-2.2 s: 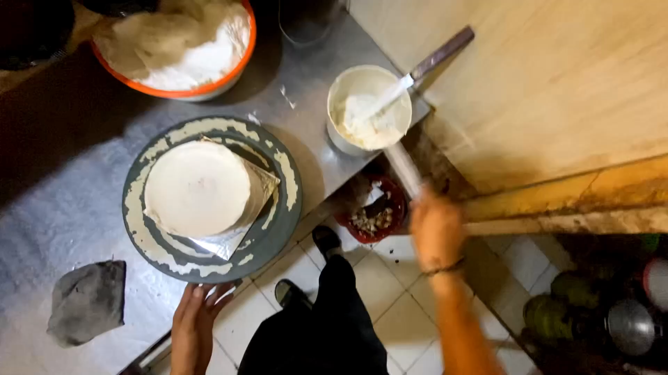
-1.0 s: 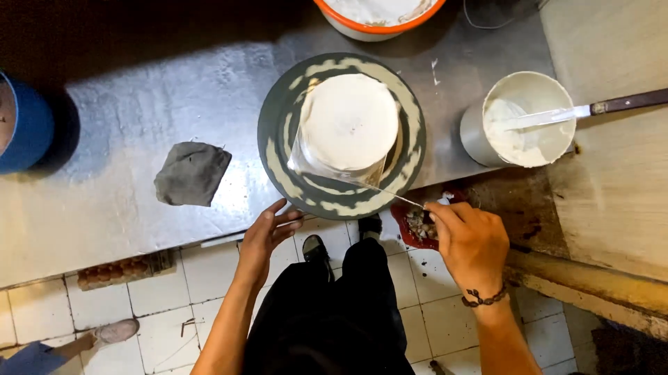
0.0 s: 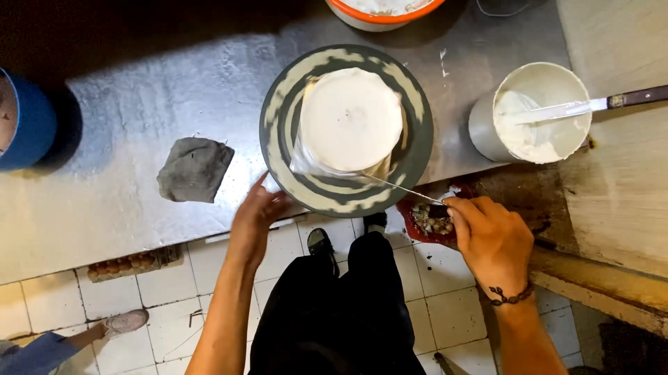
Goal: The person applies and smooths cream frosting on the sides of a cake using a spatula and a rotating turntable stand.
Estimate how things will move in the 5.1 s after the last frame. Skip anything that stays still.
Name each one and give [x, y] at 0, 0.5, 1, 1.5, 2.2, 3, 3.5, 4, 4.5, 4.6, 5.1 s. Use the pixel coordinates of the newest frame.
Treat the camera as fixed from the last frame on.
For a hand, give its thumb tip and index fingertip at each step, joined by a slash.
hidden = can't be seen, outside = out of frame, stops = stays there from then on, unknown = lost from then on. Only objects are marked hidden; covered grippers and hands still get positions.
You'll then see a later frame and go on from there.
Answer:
dark green cake turntable: [347, 131] [348, 132] [348, 130] [347, 130] [330, 125] [341, 119] stops
white frosted cake on foil board: [350, 123] [352, 121] [353, 121] [353, 121] [337, 116] [344, 107] [347, 108] [346, 106] stops
black-handled long knife: [420, 195] [424, 194] [426, 193] [430, 195] [505, 223] [425, 173] [411, 204] [401, 209] [394, 206] [395, 208] [384, 210]
left hand: [266, 188]/[271, 171] [248, 187]/[253, 168] [260, 201]/[259, 182] [269, 202]/[269, 184] [297, 207]/[297, 197] [269, 160]/[273, 150] [281, 178]/[289, 173] [320, 203]/[327, 199] [334, 205]/[343, 203] [321, 194]/[326, 190] [323, 195]/[327, 191]
right hand: [451, 210]/[450, 199] [452, 209]/[452, 200] [454, 207]/[453, 198] [460, 209]/[459, 200] [518, 252]/[510, 249] [441, 188]/[442, 180] [425, 225]/[427, 215] [417, 231]/[420, 222] [412, 231]/[413, 221] [411, 231]/[413, 221] [400, 234]/[404, 224]

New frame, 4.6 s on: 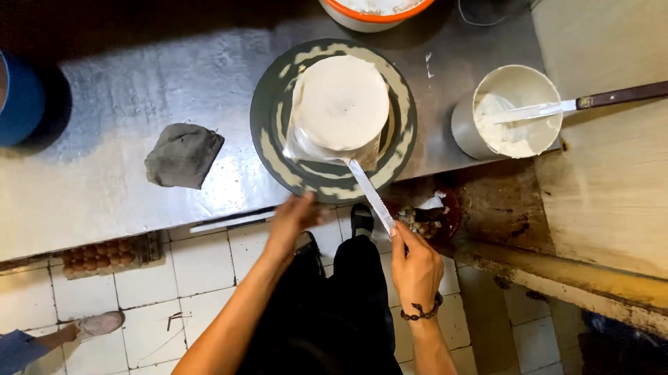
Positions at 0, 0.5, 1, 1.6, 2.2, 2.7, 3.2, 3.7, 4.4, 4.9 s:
dark green cake turntable: [334, 122] [334, 120] [330, 125] [339, 125] [339, 132] [335, 134] [334, 143] [311, 137] [337, 135] [335, 135]
white frosted cake on foil board: [340, 105] [338, 105] [335, 110] [343, 111] [344, 116] [339, 118] [342, 128] [311, 126] [345, 121] [342, 119]
black-handled long knife: [380, 208] [370, 210] [370, 219] [468, 222] [414, 142] [383, 141] [475, 220] [481, 205] [415, 146] [389, 142]
left hand: [310, 194]/[315, 192] [312, 195]/[315, 193] [290, 186]/[295, 179] [295, 189]/[294, 180] [299, 195]/[305, 186] [297, 196]/[303, 190] [288, 199]/[299, 195] [280, 200]/[288, 197] [280, 183]/[281, 171] [280, 184]/[283, 173]
right hand: [395, 230]/[397, 221] [384, 232]/[388, 224] [389, 249]/[391, 240] [464, 272]/[479, 236] [422, 203]/[423, 165] [394, 203]/[395, 167] [475, 236]/[479, 220] [471, 258]/[484, 222] [421, 207]/[426, 173] [394, 205]/[397, 168]

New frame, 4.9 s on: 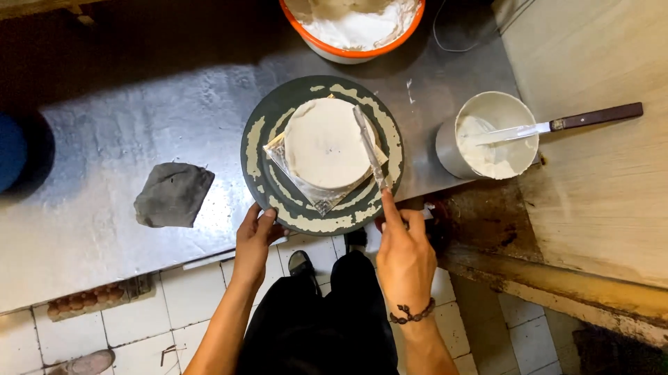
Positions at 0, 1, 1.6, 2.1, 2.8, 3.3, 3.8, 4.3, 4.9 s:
dark green cake turntable: [323, 155] [305, 158] [323, 154] [321, 153] [317, 157] [306, 157] [321, 153] stops
white frosted cake on foil board: [328, 145] [319, 147] [328, 145] [325, 144] [326, 147] [314, 146] [323, 143] stops
black-handled long knife: [376, 165] [487, 196] [425, 186] [378, 166] [482, 236] [460, 218] [397, 175] [373, 167] [423, 200]
left hand: [270, 209]/[271, 196] [272, 219]/[280, 217] [263, 196]/[263, 184] [266, 199]/[267, 186] [259, 215]/[269, 204] [269, 220]/[272, 210] [261, 197]/[261, 185] [264, 200]/[266, 187] [266, 206]/[270, 196]
right hand: [385, 227]/[386, 191] [477, 235]/[489, 207] [432, 247]/[438, 213] [388, 225]/[390, 192] [479, 254]/[486, 237] [455, 273]/[464, 239] [405, 230]/[409, 198] [384, 225]/[385, 191] [439, 249]/[431, 219]

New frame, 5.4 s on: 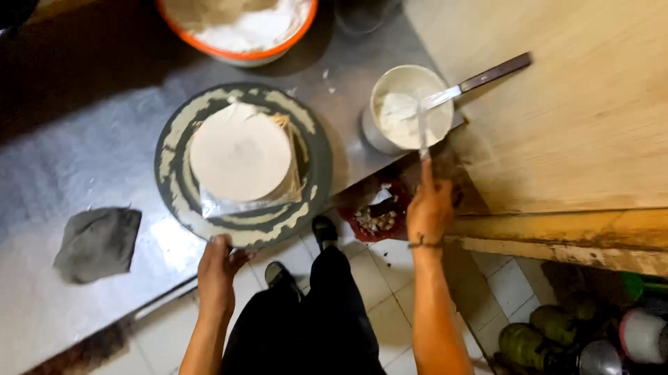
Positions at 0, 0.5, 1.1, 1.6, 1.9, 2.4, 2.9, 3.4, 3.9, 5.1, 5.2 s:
dark green cake turntable: [243, 167] [254, 164] [259, 162] [258, 163] [257, 162] [246, 169] [233, 169] [246, 169] [241, 170] [252, 164] [253, 165]
white frosted cake on foil board: [241, 154] [248, 155] [252, 152] [246, 153] [246, 153] [240, 157] [228, 156] [243, 155] [244, 156] [209, 161] [209, 161]
black-handled long knife: [424, 146] [417, 193] [322, 161] [300, 164] [289, 176] [427, 158] [435, 208] [402, 198] [387, 190] [307, 164] [306, 165]
left hand: [217, 239]/[233, 237] [192, 219]/[195, 211] [208, 224]/[209, 209] [213, 226]/[213, 211] [214, 225]/[215, 212] [198, 242]/[220, 234] [206, 239]/[216, 235] [187, 222]/[192, 209] [185, 225]/[192, 215] [189, 220]/[189, 208] [192, 220]/[191, 207]
right hand: [422, 186]/[430, 158] [422, 250]/[427, 215] [345, 213]/[339, 182] [327, 220]/[318, 186] [318, 229]/[308, 195] [415, 196]/[429, 170] [444, 260]/[446, 229] [409, 217]/[407, 198] [393, 217]/[398, 194] [329, 220]/[323, 184] [328, 221]/[322, 186]

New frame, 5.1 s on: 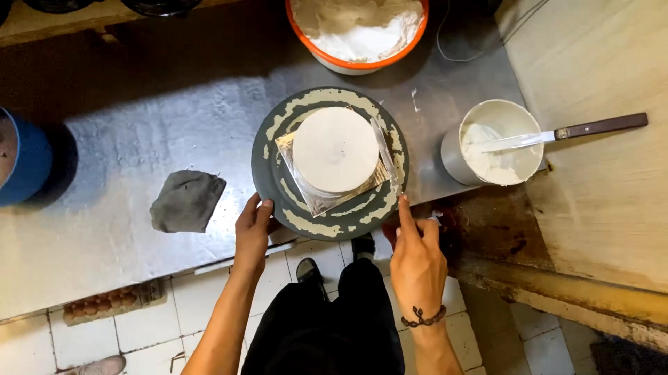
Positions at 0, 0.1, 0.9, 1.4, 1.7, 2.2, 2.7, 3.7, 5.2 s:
dark green cake turntable: [331, 164] [332, 165] [334, 162] [348, 167] [309, 163] [340, 163] [333, 163] stops
white frosted cake on foil board: [335, 151] [335, 151] [335, 151] [335, 151] [330, 147] [349, 151] [338, 154] stops
black-handled long knife: [392, 174] [391, 175] [363, 178] [490, 243] [482, 172] [444, 208] [394, 176] [496, 237] [423, 147]
grey cloth: [187, 201] [187, 201] [187, 201] [187, 201] [187, 201] [187, 201] [187, 201] [187, 201] [342, 293]
left hand: [268, 201]/[267, 190] [271, 201]/[270, 190] [275, 206]/[276, 193] [264, 217]/[275, 209] [262, 226]/[273, 215] [271, 192]/[270, 180] [271, 202]/[271, 188] [245, 227]/[251, 216] [286, 271]/[307, 257]
right hand: [400, 232]/[404, 197] [399, 233]/[402, 198] [378, 237]/[377, 200] [495, 257]/[498, 243] [469, 207]/[492, 183] [444, 269]/[455, 233] [404, 236]/[406, 199] [490, 258]/[494, 238] [368, 288]/[365, 281]

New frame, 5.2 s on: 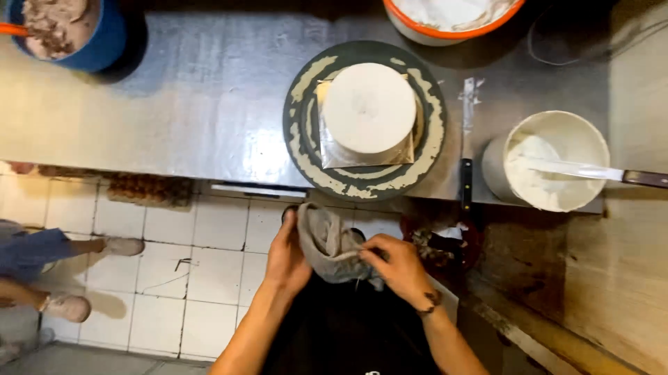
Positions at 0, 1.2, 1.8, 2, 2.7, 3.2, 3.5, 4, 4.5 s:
dark green cake turntable: [364, 121] [364, 119] [359, 110] [358, 111] [351, 107] [362, 117] [349, 112] [356, 116] [348, 113]
white frosted cake on foil board: [368, 110] [369, 108] [364, 100] [365, 100] [355, 94] [368, 103] [352, 99] [363, 105] [352, 103]
grey cloth: [334, 248] [393, 175] [343, 167] [327, 164] [332, 149] hidden hidden hidden hidden
left hand: [291, 212]/[314, 207] [313, 163]/[296, 148] [341, 168]/[307, 149] [348, 175]/[328, 166] [327, 154]/[322, 153] [335, 179]/[344, 183] [320, 160]/[316, 154] [361, 197]/[370, 202] [326, 165]/[330, 171]
right hand: [362, 255]/[361, 249] [408, 167]/[416, 153] [377, 178]/[381, 154] [357, 179]/[359, 155] [370, 180]/[376, 152] [381, 178]/[382, 151] [375, 179]/[379, 153] [357, 188]/[355, 156] [372, 180]/[375, 153]

